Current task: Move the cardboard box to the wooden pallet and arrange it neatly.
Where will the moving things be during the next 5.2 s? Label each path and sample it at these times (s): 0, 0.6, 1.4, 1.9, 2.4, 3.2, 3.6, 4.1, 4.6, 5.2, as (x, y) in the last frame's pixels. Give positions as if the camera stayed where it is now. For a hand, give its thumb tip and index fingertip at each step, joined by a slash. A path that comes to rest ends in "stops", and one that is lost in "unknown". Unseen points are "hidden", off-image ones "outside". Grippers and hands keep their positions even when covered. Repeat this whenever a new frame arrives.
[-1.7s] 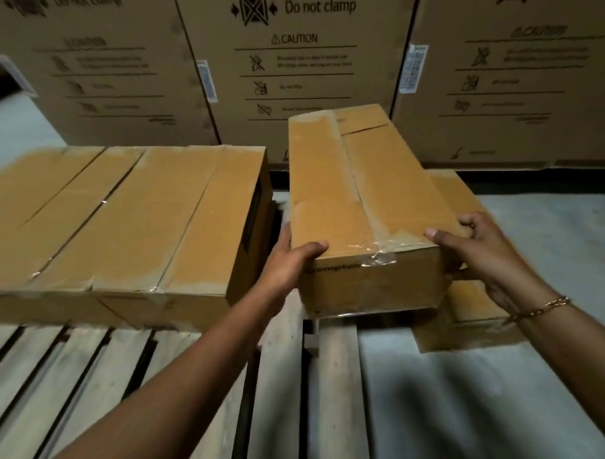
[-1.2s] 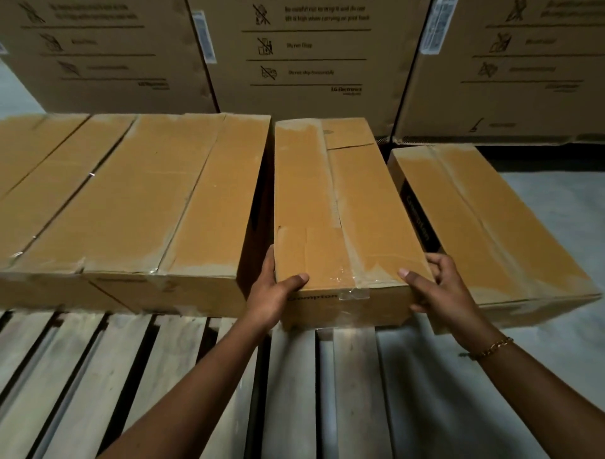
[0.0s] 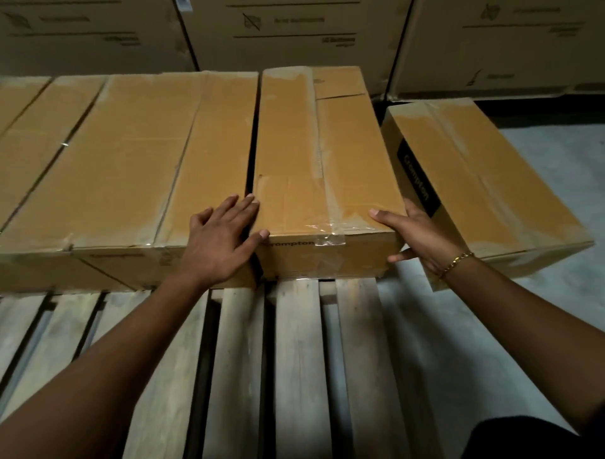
cardboard box with patched top flap: (323, 166) (308, 172) (300, 178) (308, 168) (319, 166) (312, 158) stops
taped brown cardboard box: (477, 185) (477, 185) (477, 185) (477, 185) (477, 185) (477, 185) (477, 185) (470, 171) (468, 174) (558, 130)
left hand: (263, 228)/(255, 198) (274, 247)/(249, 201) (272, 247)/(250, 199) (277, 245)/(253, 199) (277, 241)/(252, 198) (313, 199)/(279, 183) (529, 178)/(484, 181) (482, 183)/(441, 194) (458, 174)/(428, 183) (533, 125)/(470, 138)
right hand: (372, 211)/(382, 202) (390, 242)/(376, 254) (385, 236)/(368, 240) (382, 231)/(366, 240) (405, 196)/(378, 206) (451, 194)/(464, 187) (583, 181)/(579, 186) (520, 180)/(526, 180) (512, 151)/(500, 165) outside

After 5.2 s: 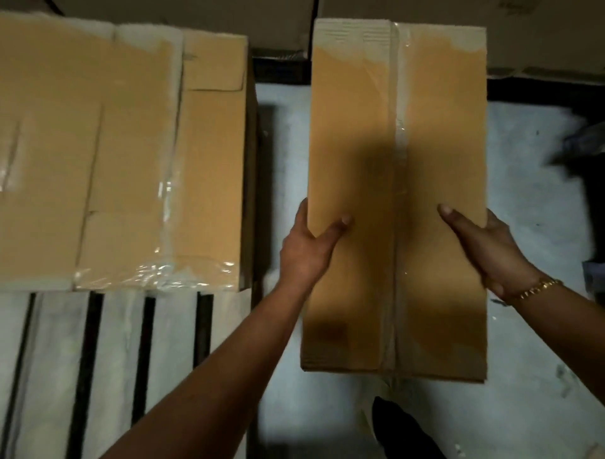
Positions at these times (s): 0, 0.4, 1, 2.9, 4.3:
taped brown cardboard box: (397, 199) (383, 392) outside (152, 457) (135, 422)
left hand: (349, 213)/(312, 195) outside/(164, 343) outside outside outside/(76, 458)
right hand: (445, 205)/(450, 199) outside/(524, 422) outside outside (227, 417)/(217, 418)

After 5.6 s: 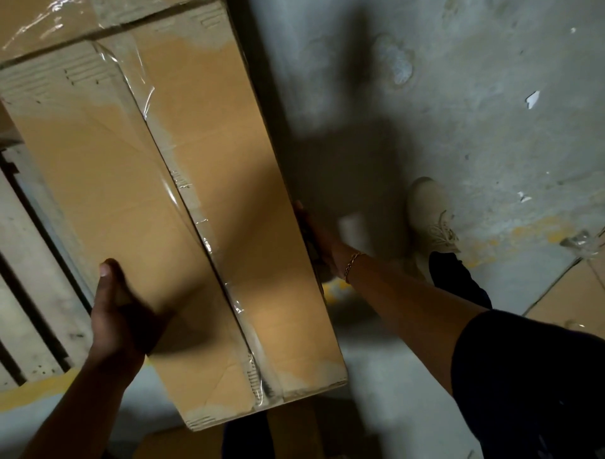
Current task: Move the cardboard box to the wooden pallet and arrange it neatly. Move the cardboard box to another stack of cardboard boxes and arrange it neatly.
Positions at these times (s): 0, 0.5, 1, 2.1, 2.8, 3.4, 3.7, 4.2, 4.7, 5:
taped brown cardboard box: (184, 218) (204, 231) (224, 244) (227, 216) stops

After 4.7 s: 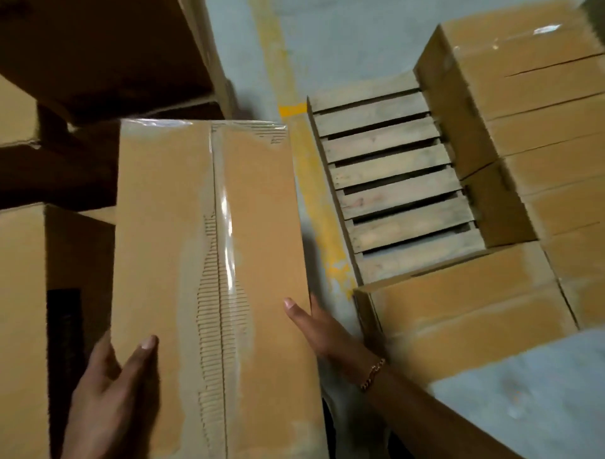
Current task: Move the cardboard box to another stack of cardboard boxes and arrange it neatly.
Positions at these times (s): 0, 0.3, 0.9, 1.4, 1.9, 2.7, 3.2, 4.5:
cardboard box with torn centre seam: (213, 303) (307, 272) (388, 220) (389, 222) (401, 230) (403, 237) (402, 234) (414, 244)
left hand: (150, 333)/(133, 323) (280, 270)/(243, 242) (407, 191)/(387, 183) (391, 187)/(392, 185) (406, 194)/(407, 191) (408, 197)/(404, 193) (411, 197)/(404, 192) (361, 202)/(345, 205)
right hand: (289, 305)/(289, 291) (399, 292)/(378, 282) (457, 262)/(447, 262) (438, 241)/(424, 260) (437, 251)/(436, 267) (442, 267)/(446, 272) (437, 269)/(443, 275) (428, 270)/(446, 269)

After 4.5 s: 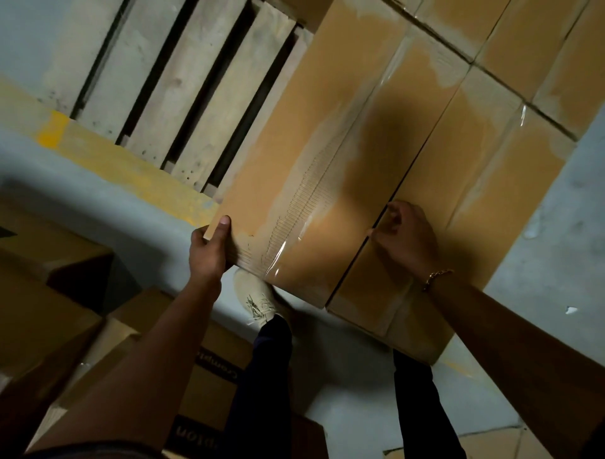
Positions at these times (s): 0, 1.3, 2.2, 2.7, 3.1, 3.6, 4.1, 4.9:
left hand: (225, 219)/(214, 228) (276, 396)/(243, 374) outside outside outside outside outside outside
right hand: (368, 230)/(386, 205) (375, 307)/(366, 257) outside outside outside/(257, 447) outside/(294, 443) (289, 348)/(271, 311) (178, 180)/(179, 143)

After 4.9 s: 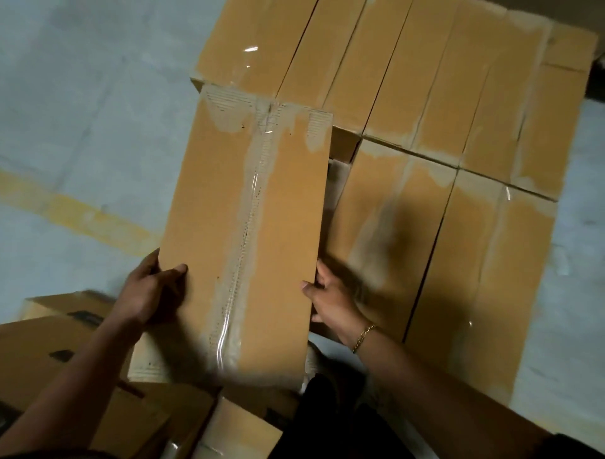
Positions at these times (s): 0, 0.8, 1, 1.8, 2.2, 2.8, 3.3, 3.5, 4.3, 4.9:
cardboard box with scuffed corners: (241, 241) (269, 213) (274, 210) (283, 207) stops
left hand: (183, 269)/(182, 262) (223, 226)/(223, 221) (228, 224)/(232, 217) (240, 224)/(235, 212) (233, 231)/(228, 243) (239, 232)/(233, 244) (245, 241)/(226, 234) (259, 284)/(239, 276) outside outside
right hand: (302, 283)/(299, 262) (300, 259)/(316, 247) (303, 257)/(321, 245) (320, 254)/(325, 244) (314, 251)/(327, 242) (313, 251)/(328, 240) (323, 250)/(332, 229) (331, 270)/(335, 245) outside outside

